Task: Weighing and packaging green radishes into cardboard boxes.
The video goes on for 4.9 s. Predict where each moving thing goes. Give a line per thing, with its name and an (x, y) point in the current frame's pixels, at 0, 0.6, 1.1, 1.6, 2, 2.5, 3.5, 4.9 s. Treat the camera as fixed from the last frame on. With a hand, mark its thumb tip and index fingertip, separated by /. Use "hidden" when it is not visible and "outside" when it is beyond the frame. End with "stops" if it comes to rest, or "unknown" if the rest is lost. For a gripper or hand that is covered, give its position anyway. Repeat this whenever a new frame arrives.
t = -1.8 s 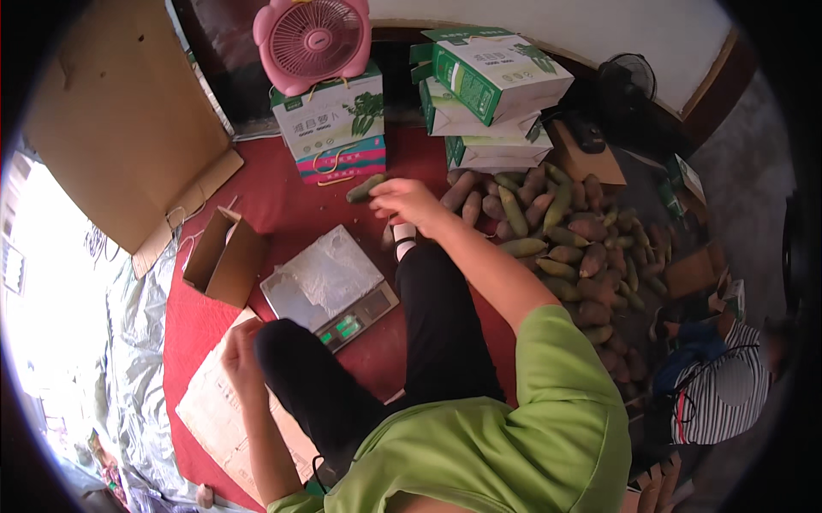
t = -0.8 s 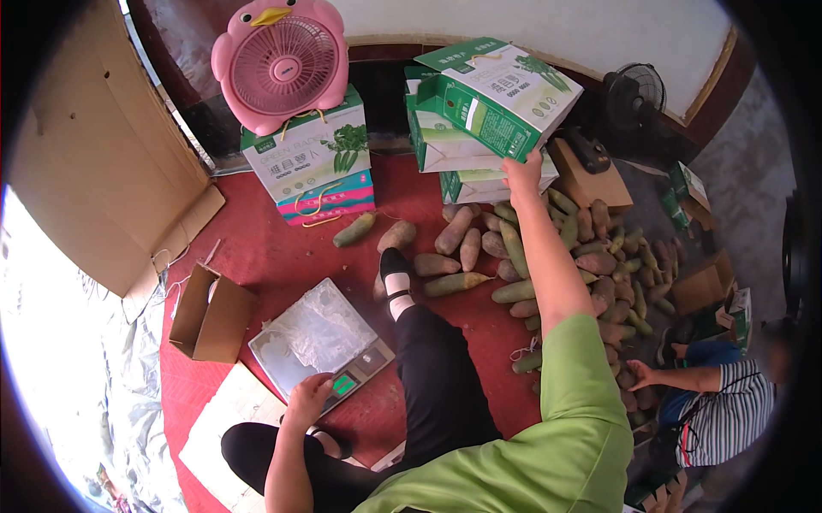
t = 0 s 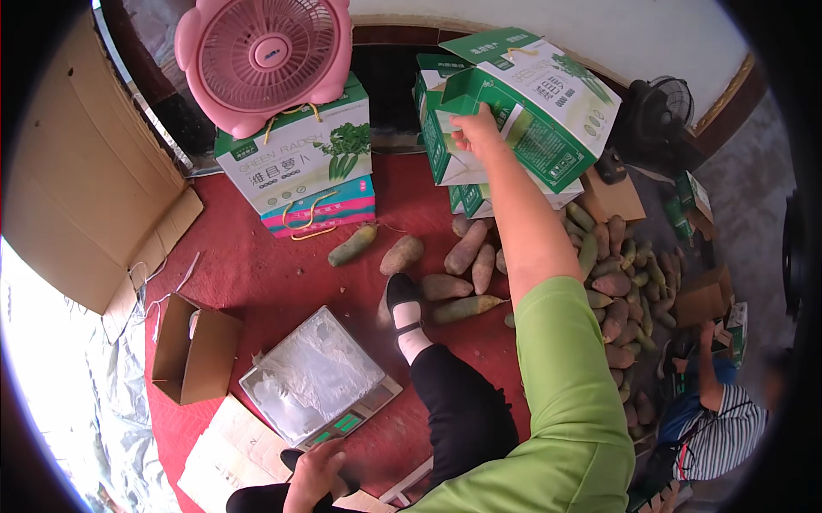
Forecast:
green and white cardboard gift box with yellow handles: (533, 109) (598, 118) (681, 198) (317, 498) (278, 448) (283, 435) (299, 385) (301, 418)
left hand: (341, 454)/(339, 441) (341, 456)/(338, 443) (317, 446)/(316, 433) (187, 457)/(195, 432) (194, 457)/(210, 446) (206, 448)/(219, 443) (233, 479)/(223, 463) (269, 467)/(261, 462)
right hand: (450, 119)/(464, 105) (599, 130)/(591, 131) (695, 308)/(686, 278) (557, 330)/(535, 323) (369, 308)/(350, 294) (358, 303)/(343, 297) (372, 286)/(359, 287) (444, 263)/(438, 256)

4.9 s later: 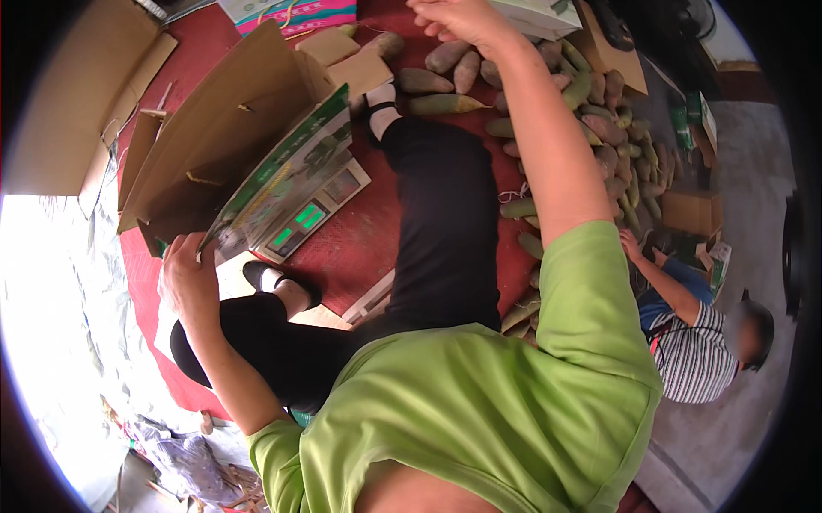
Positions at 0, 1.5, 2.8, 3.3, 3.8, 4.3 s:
green and white cardboard gift box with yellow handles: (244, 147) (255, 151) (229, 157) (228, 143) (251, 145) (245, 150)
green radish with a pale tip: (519, 208) (515, 212) (252, 87) hidden hidden hidden
right hand: (420, 8)/(415, 9) (491, 215)/(497, 211) (342, 40)/(305, 36) (257, 165)/(257, 166) (433, 97)/(429, 89) (452, 299)/(456, 302)

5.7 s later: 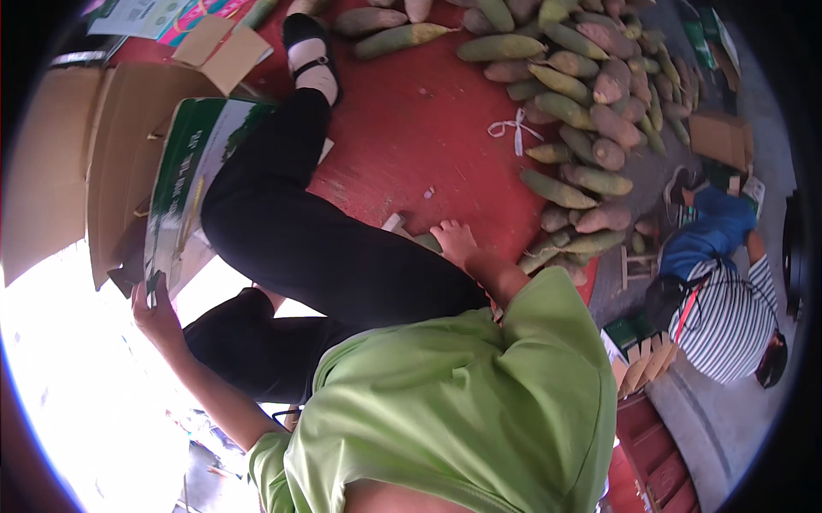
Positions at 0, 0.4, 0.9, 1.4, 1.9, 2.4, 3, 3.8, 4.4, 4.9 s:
green and white cardboard gift box with yellow handles: (167, 173) (173, 170) (182, 166) (178, 165) (185, 163) stops
dark green radish: (429, 242) (452, 205) outside (191, 215) hidden hidden hidden (246, 131) stops
small folding stool: (335, 289) (335, 289) (335, 289) (335, 289) (335, 289) (335, 289) (349, 287) (377, 259) (377, 246) (364, 261)
left hand: (157, 277)/(154, 276) (167, 277)/(162, 275) (177, 283)/(172, 275) (177, 279)/(177, 281) (173, 274)/(175, 278) (151, 333)/(127, 327) (278, 361)/(281, 351) (315, 375)/(319, 368) (328, 350)/(330, 344) (308, 310)/(308, 303)
right hand: (437, 255)/(437, 232) (455, 222)/(459, 198) outside (175, 213)/(157, 212) (285, 96)/(278, 91) (405, 216)/(399, 219) (386, 247)/(381, 247) (382, 274)/(383, 276) (367, 260)/(369, 261) (345, 245)/(344, 243)

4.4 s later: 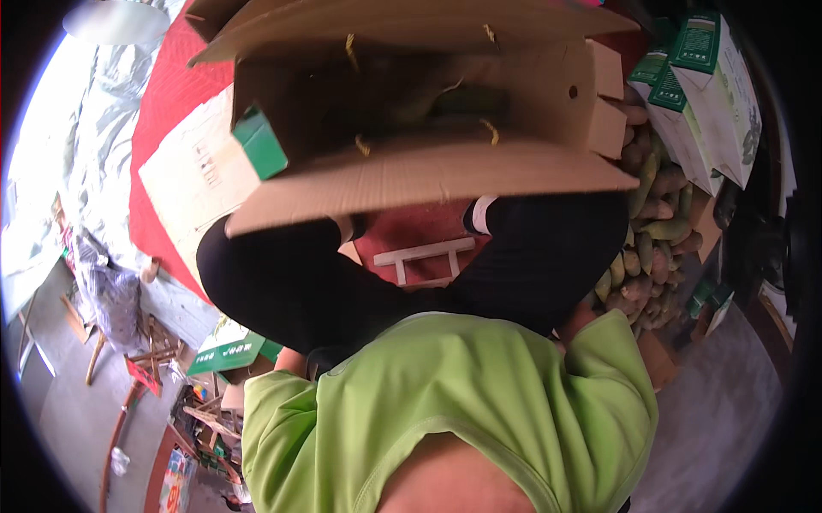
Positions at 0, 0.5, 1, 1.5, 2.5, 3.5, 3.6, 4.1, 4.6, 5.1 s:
green and white cardboard gift box with yellow handles: (417, 115) (417, 115) (417, 115) (417, 115) (417, 115) (442, 78) (438, 82) (431, 109) (425, 97) (413, 100)
green radish: (615, 224) (615, 224) (615, 224) (615, 224) (615, 224) (605, 210) (604, 214) (595, 218) (655, 195) (474, 79)
left hand: (302, 304)/(305, 298) (323, 263)/(325, 255) (296, 261)/(294, 251) (270, 267)/(272, 258) (347, 217)/(341, 178) (351, 196)/(355, 169) (352, 199)/(368, 159) (338, 228)/(359, 180) (315, 213)/(342, 173) (339, 202)/(351, 183)
right hand: (416, 268)/(409, 266) (423, 250)/(415, 243) (354, 251)/(345, 241) (361, 260)/(355, 250) (490, 250)/(486, 243) (609, 232)/(626, 214) (611, 235)/(628, 217) (595, 238)/(608, 226) (659, 227)/(659, 212) (529, 115)/(526, 76)

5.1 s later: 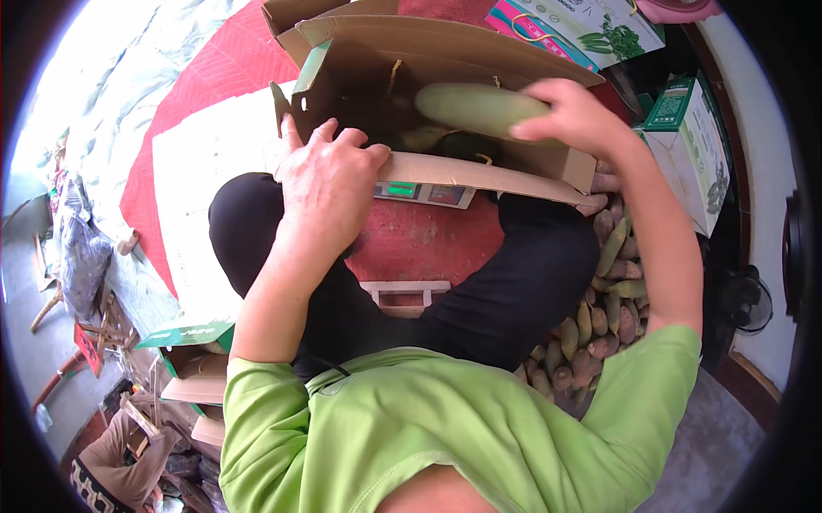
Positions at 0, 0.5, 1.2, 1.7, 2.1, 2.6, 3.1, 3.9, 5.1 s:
green and white cardboard gift box with yellow handles: (437, 115) (432, 123) (424, 110) (432, 109) (428, 122) (436, 119) (443, 105) (445, 103) (426, 98)
green radish: (485, 110) (440, 109) (395, 110) stops
green radish with a yellowish tapered tip: (562, 214) (562, 214) (562, 214) (562, 214) (567, 221) (561, 231) (613, 232) (505, 97) (485, 139)
left hand: (366, 165)/(379, 155) (349, 163)/(372, 150) (333, 155)/(352, 135) (324, 156)/(350, 135) (336, 162)/(364, 137) (345, 168)/(370, 142) (359, 159)/(376, 142) (371, 149)/(377, 140) (337, 147)/(345, 134)
right hand: (524, 134)/(525, 112) (412, 114)/(408, 91) (550, 257)/(550, 255) (560, 234)/(572, 225) (542, 199)/(542, 185) (529, 214)/(532, 209) (619, 237)/(638, 231) (555, 95)/(561, 85) (584, 269)/(597, 276)

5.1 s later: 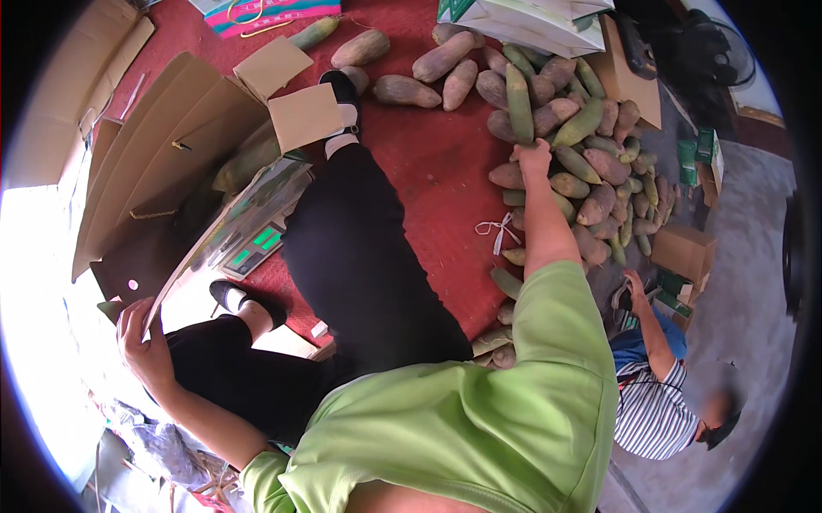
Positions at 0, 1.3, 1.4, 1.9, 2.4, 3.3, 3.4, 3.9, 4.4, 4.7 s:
green and white cardboard gift box with yellow handles: (193, 186) (199, 193) (198, 195) (198, 191) (203, 202) (192, 201) (186, 191) (195, 187) stops
long green radish: (519, 104) (495, 36) (459, 1) (175, 216) (201, 226) (201, 226) (201, 226) hidden hidden hidden
left hand: (152, 313)/(148, 302) (168, 317)/(159, 301) (167, 317)/(159, 303) (165, 311)/(160, 299) (168, 320)/(163, 307) (158, 317)/(153, 300) (153, 317)/(144, 305) (130, 321)/(129, 306) (127, 323)/(126, 307) (135, 320)/(132, 304)
right hand: (512, 146)/(535, 140) (550, 90)/(531, 87) (552, 66)/(520, 53) (169, 210)/(204, 196) (280, 179)/(270, 150) (208, 116)/(201, 90) (279, 51)/(273, 27) (452, 245)/(452, 235) (537, 188)/(538, 176) (538, 192)/(537, 181)

